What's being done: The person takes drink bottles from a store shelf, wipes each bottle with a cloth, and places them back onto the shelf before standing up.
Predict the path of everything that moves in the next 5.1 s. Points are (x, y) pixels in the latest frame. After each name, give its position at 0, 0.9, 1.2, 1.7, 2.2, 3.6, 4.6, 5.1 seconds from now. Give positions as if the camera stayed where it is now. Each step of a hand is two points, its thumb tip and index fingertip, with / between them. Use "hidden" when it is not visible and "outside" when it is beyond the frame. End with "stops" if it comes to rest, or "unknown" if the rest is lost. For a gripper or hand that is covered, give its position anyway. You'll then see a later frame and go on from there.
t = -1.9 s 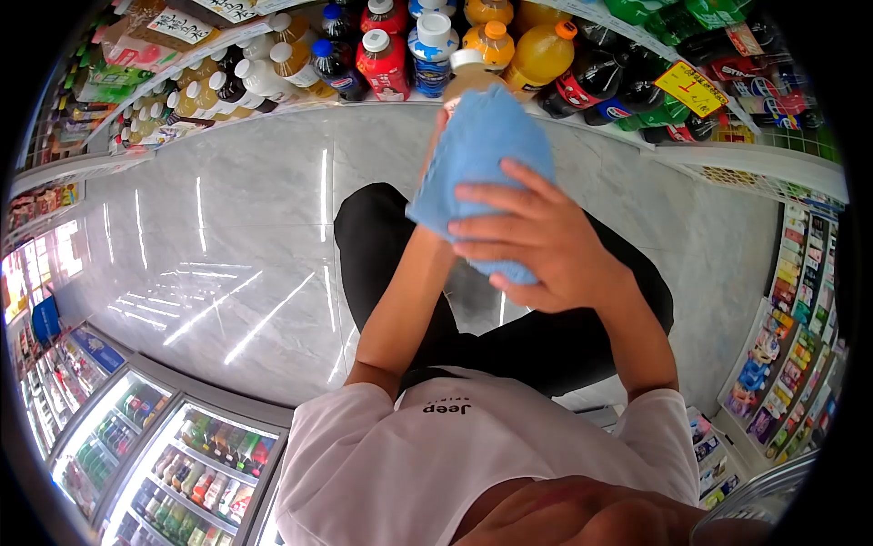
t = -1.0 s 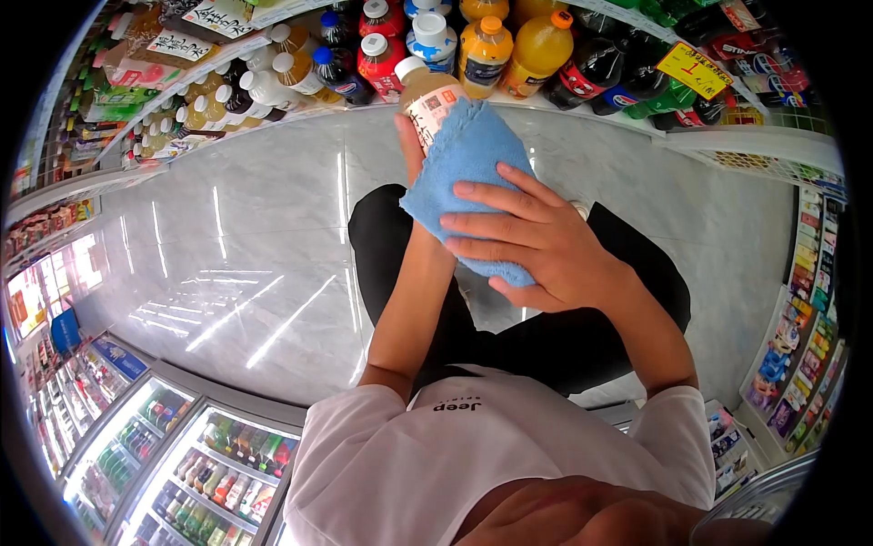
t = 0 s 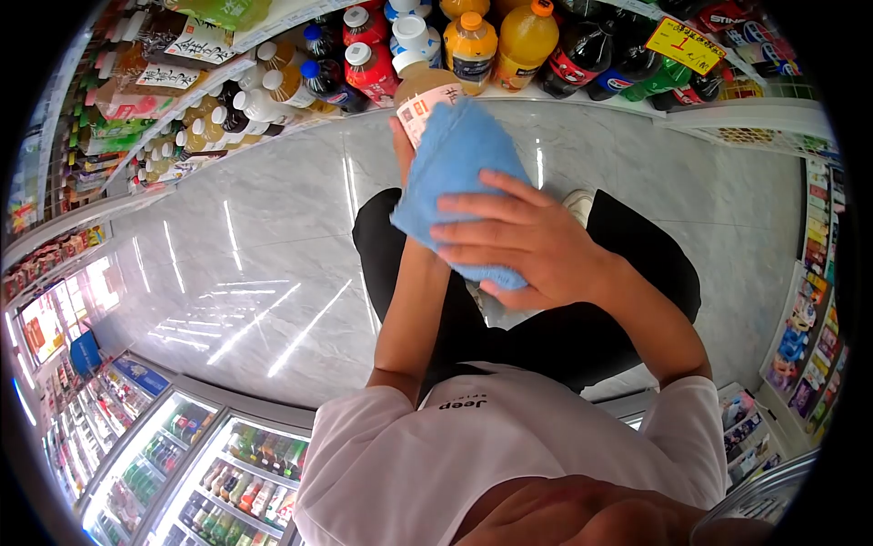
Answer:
amber tea bottle with pink label and white cap: (442, 136) (477, 155) (515, 189) (450, 146) (496, 184) (478, 163) (430, 135) (494, 179)
light blue cloth: (461, 184) (476, 147) (500, 115) (459, 165) (481, 133) (476, 143) (455, 176) (515, 128)
left hand: (390, 129)/(459, 111) (426, 152)/(485, 137) (467, 163)/(511, 150) (403, 144)/(467, 123) (446, 157)/(495, 139) (422, 140)/(484, 118) (372, 142)/(449, 115) (488, 174)/(489, 140)
right hand: (489, 271)/(455, 246) (492, 225)/(469, 197) (519, 172)/(485, 141) (492, 238)/(455, 213) (504, 202)/(476, 175) (505, 223)/(471, 190) (487, 254)/(448, 222) (564, 143)/(489, 112)

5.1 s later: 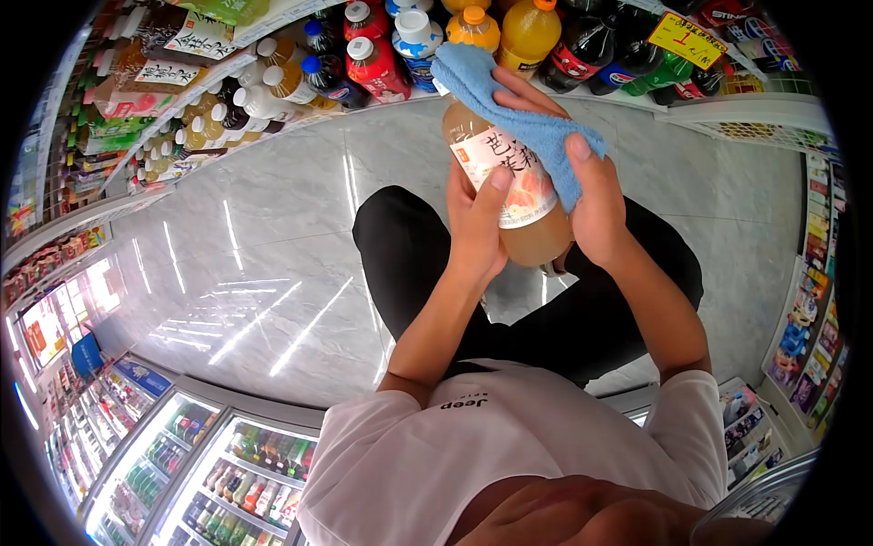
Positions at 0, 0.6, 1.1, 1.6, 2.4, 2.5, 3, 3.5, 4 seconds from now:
amber tea bottle with pink label and white cap: (502, 171) (508, 171) (435, 108) (504, 111) (364, 71) (339, 67) outside outside outside
light blue cloth: (525, 117) (550, 110) (528, 163) (521, 209) (492, 193) (498, 188) stops
left hand: (497, 165)/(496, 132) (485, 158)/(528, 146) (431, 105)/(438, 84) (559, 172)/(488, 76) (353, 61)/(353, 33) (339, 50)/(332, 29) outside outside outside
right hand: (576, 133)/(498, 102) (600, 114)/(524, 82) (567, 126)/(516, 121) (559, 131)/(511, 126) (545, 142)/(495, 151) (549, 139)/(499, 148) (559, 137)/(505, 144) (565, 138)/(510, 143) (565, 133)/(507, 140)

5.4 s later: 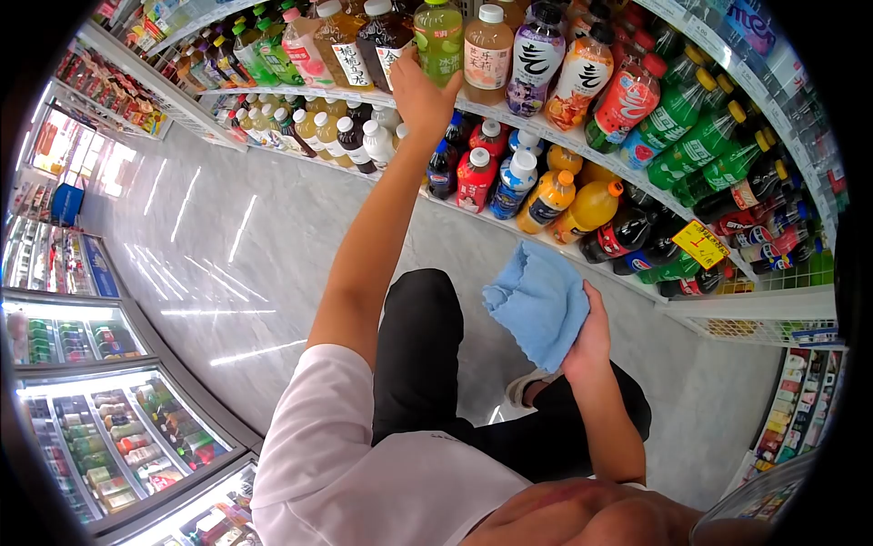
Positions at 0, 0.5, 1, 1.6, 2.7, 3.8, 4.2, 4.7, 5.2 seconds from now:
light blue cloth: (539, 302) (537, 304) (536, 304) hidden (532, 297) (556, 252) (539, 252) (536, 263) (516, 275)
left hand: (459, 76)/(416, 50) (453, 76)/(416, 50) (454, 79)/(418, 51) (450, 80)/(414, 50) (457, 271)/(440, 271) (457, 281)/(442, 275) (452, 273)/(439, 272) (445, 273)/(427, 272) (461, 269)/(448, 241)

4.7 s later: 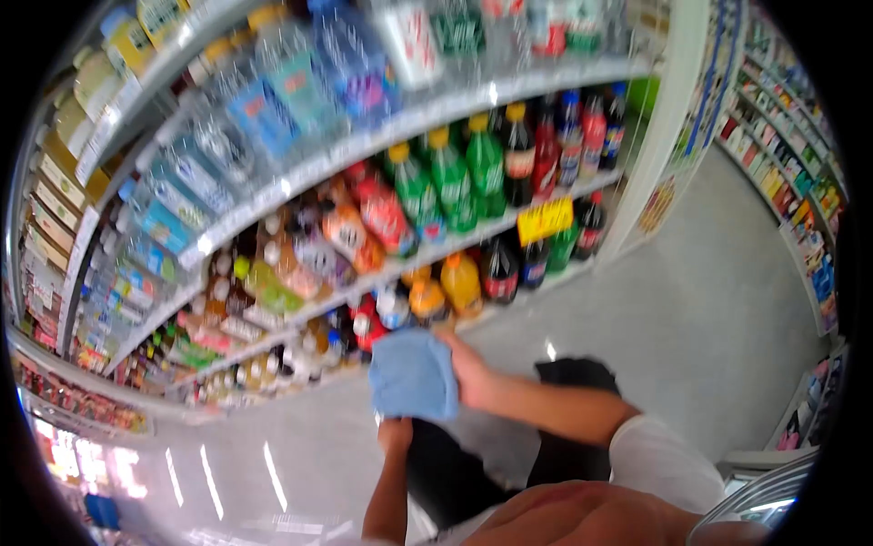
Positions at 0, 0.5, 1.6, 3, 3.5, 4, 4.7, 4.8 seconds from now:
light blue cloth: (413, 375) (411, 391) (402, 410) (750, 491) (765, 458) (771, 430) (754, 438) (753, 437)
left hand: (406, 411)/(398, 419) (410, 402)/(389, 391) (425, 419)/(398, 408) outside outside unknown
right hand: (435, 328)/(408, 344) (432, 346)/(413, 363) (416, 365)/(400, 386) (789, 441)/(758, 455) (794, 400)/(767, 420) (802, 370)/(779, 401) (763, 421)/(752, 423) (762, 426)/(753, 425)

